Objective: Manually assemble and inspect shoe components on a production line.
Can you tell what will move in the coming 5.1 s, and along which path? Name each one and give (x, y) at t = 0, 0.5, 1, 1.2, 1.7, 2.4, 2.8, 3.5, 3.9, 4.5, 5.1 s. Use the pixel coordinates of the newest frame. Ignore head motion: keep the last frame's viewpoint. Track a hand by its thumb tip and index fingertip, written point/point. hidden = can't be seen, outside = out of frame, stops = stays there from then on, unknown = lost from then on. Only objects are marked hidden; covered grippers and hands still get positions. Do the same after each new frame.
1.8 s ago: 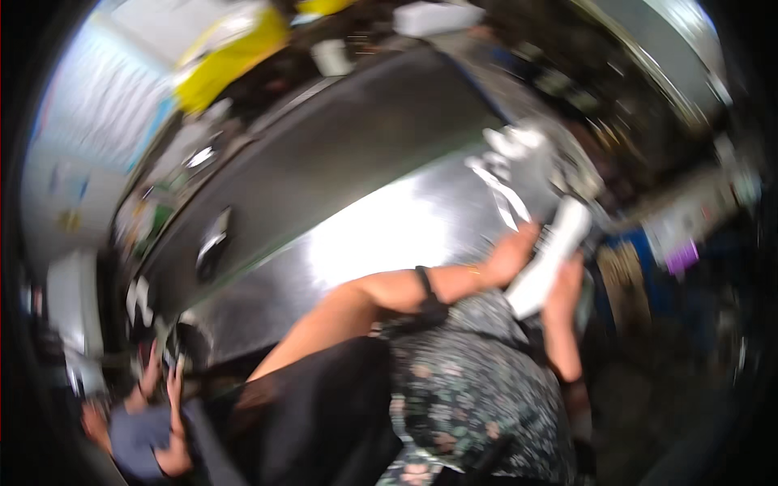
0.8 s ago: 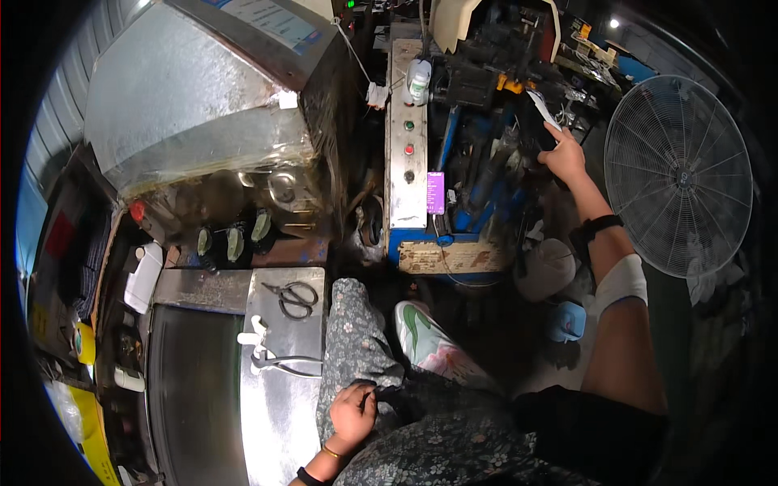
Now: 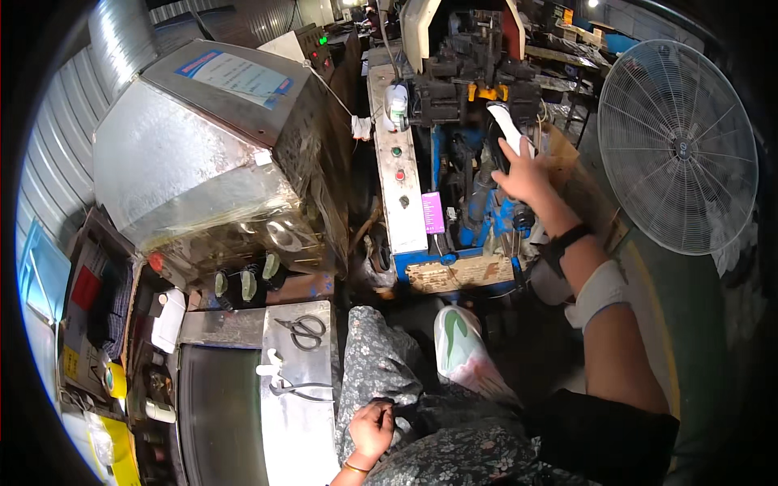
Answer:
black leather shoe with white insole: (502, 136) (493, 120) (481, 152) hidden hidden hidden hidden hidden (492, 173) stops
black leather shoe with white insole: outside outside outside outside outside (357, 422) (388, 395) (369, 405) (374, 397) (348, 397) (264, 402)
left hand: (390, 412)/(390, 409) (385, 411)/(386, 406) outside outside outside (334, 353)/(359, 348) (366, 339)/(369, 327) (359, 373)/(348, 358) (331, 368)/(345, 362) (342, 401)/(318, 394) (306, 436)/(270, 422)
right hand: (504, 172)/(503, 137) (498, 155)/(498, 123) (485, 158)/(466, 147) (465, 282)/(460, 273) (436, 309)/(432, 304) (364, 372)/(355, 357) (389, 354)/(387, 341) (372, 373)/(378, 383) (375, 383)/(378, 365) (351, 383)/(358, 361) (455, 176)/(450, 168)

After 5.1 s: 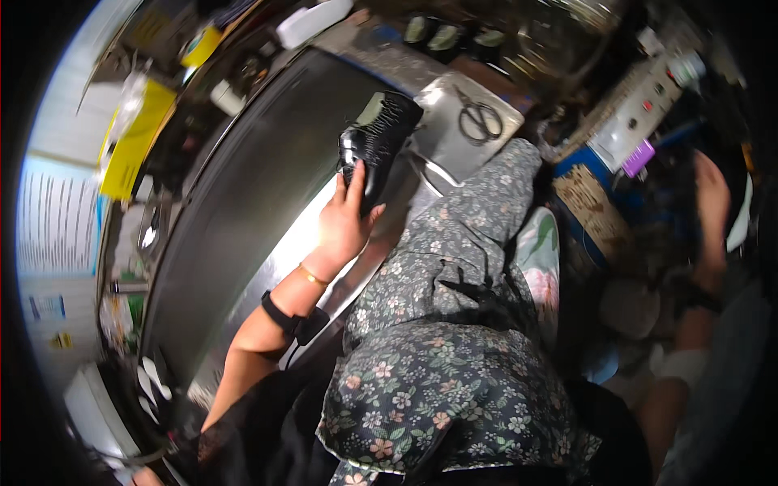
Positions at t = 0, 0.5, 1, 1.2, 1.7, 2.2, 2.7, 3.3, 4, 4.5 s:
black leather shoe with white insole: (737, 207) (740, 210) (549, 188) (469, 263) (458, 275) (476, 257) (528, 99) (489, 60) stops
black leather shoe with white insole: (374, 143) (362, 168) (362, 168) (362, 168) (362, 168) (362, 168) (366, 149) (433, 153) (386, 197) (368, 239)
left hand: (382, 210)/(360, 167) (416, 258)/(423, 243) (520, 147)/(543, 151) (487, 230)/(481, 217) (392, 186)/(429, 199) (436, 223)/(440, 184) (368, 176)/(351, 154) (412, 177)/(387, 142) (275, 180)/(329, 164) (309, 221)/(319, 211)
right hand: (700, 165)/(699, 155) (738, 203)/(752, 208) (628, 246)/(641, 178) (571, 235)/(539, 205) (531, 290)/(512, 289) (534, 264)/(509, 258) (563, 112)/(563, 103) (448, 191)/(470, 140) (449, 238)/(422, 181) (398, 280)/(385, 214)

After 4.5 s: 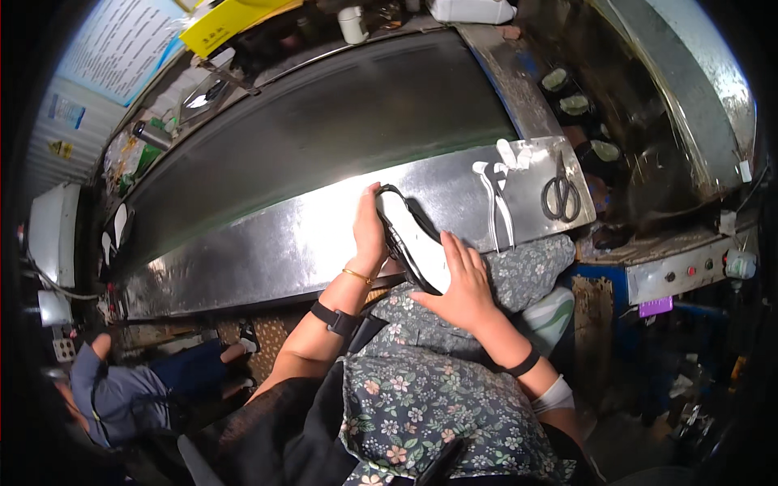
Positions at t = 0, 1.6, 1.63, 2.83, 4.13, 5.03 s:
black leather shoe with white insole: (412, 241) (413, 262) (413, 262) (492, 308) (474, 292) (361, 245)
left hand: (371, 192)/(384, 188) (366, 242)/(349, 217) (366, 242)/(349, 217) (498, 245)/(510, 253) (461, 242)/(475, 239) (309, 204)/(321, 209)
right hand: (422, 296)/(447, 235) (495, 275)/(477, 268) (501, 275)/(478, 268) (511, 310)/(526, 271) (484, 280)/(495, 245) (355, 238)/(364, 205)

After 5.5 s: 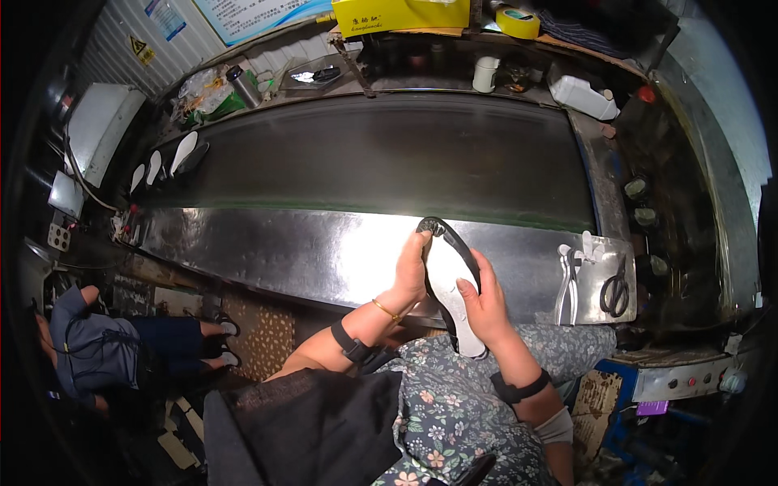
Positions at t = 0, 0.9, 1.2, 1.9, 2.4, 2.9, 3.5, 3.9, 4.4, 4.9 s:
black leather shoe with white insole: (453, 286) (448, 279) (440, 283) (437, 285) (440, 280) (440, 281) (452, 283) (463, 281) (454, 280) (466, 282)
left hand: (421, 232)/(437, 236) (410, 228)/(426, 236) (395, 233)/(414, 234) (393, 238)/(406, 240) (395, 234)/(426, 234) (396, 228)/(415, 231) (406, 230)/(445, 229) (425, 227)/(453, 226) (416, 228)/(449, 232) (436, 222)/(462, 220)
right hand: (460, 281)/(474, 252) (463, 341)/(487, 294) (457, 347)/(483, 293) (460, 345)/(482, 295) (460, 342)/(485, 291) (461, 342)/(485, 291) (448, 267)/(456, 221) (461, 226)/(459, 214) (470, 272)/(472, 271) (456, 219)/(457, 216)

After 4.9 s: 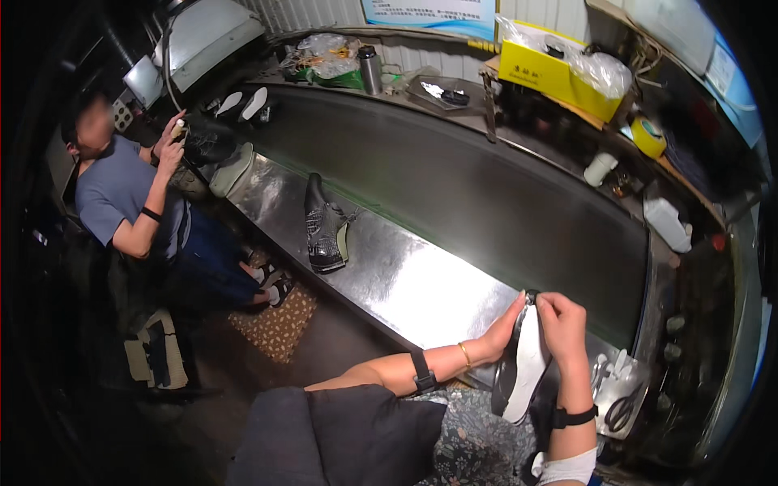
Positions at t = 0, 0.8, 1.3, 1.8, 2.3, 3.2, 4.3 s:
black leather shoe with white insole: (523, 358) (543, 358) (587, 431) (555, 442) (558, 443) (551, 442) hidden
left hand: (520, 295)/(538, 300) (547, 336)/(558, 325) (528, 447)/(597, 416) (574, 422)/(583, 410) (583, 418)/(587, 413) (584, 405)/(580, 418) (537, 453)/(539, 451)
right hand: (544, 304)/(545, 300) (529, 410)/(537, 401) (659, 423)/(664, 405) (566, 443)/(597, 438) (550, 446)/(575, 448) (549, 445)/(574, 444) unknown

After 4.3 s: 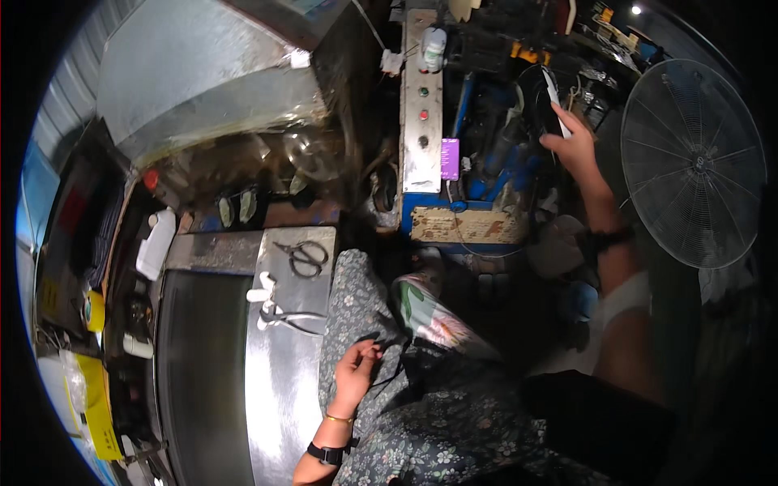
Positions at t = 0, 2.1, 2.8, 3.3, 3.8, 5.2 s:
black leather shoe with white insole: (546, 103) hidden hidden hidden hidden (531, 132)
black leather shoe with white insole: outside outside outside (320, 351) (389, 335) (401, 335)
left hand: (373, 351)/(374, 343) outside outside (348, 397)/(297, 365) (342, 280)/(359, 286) (373, 319)/(357, 300)

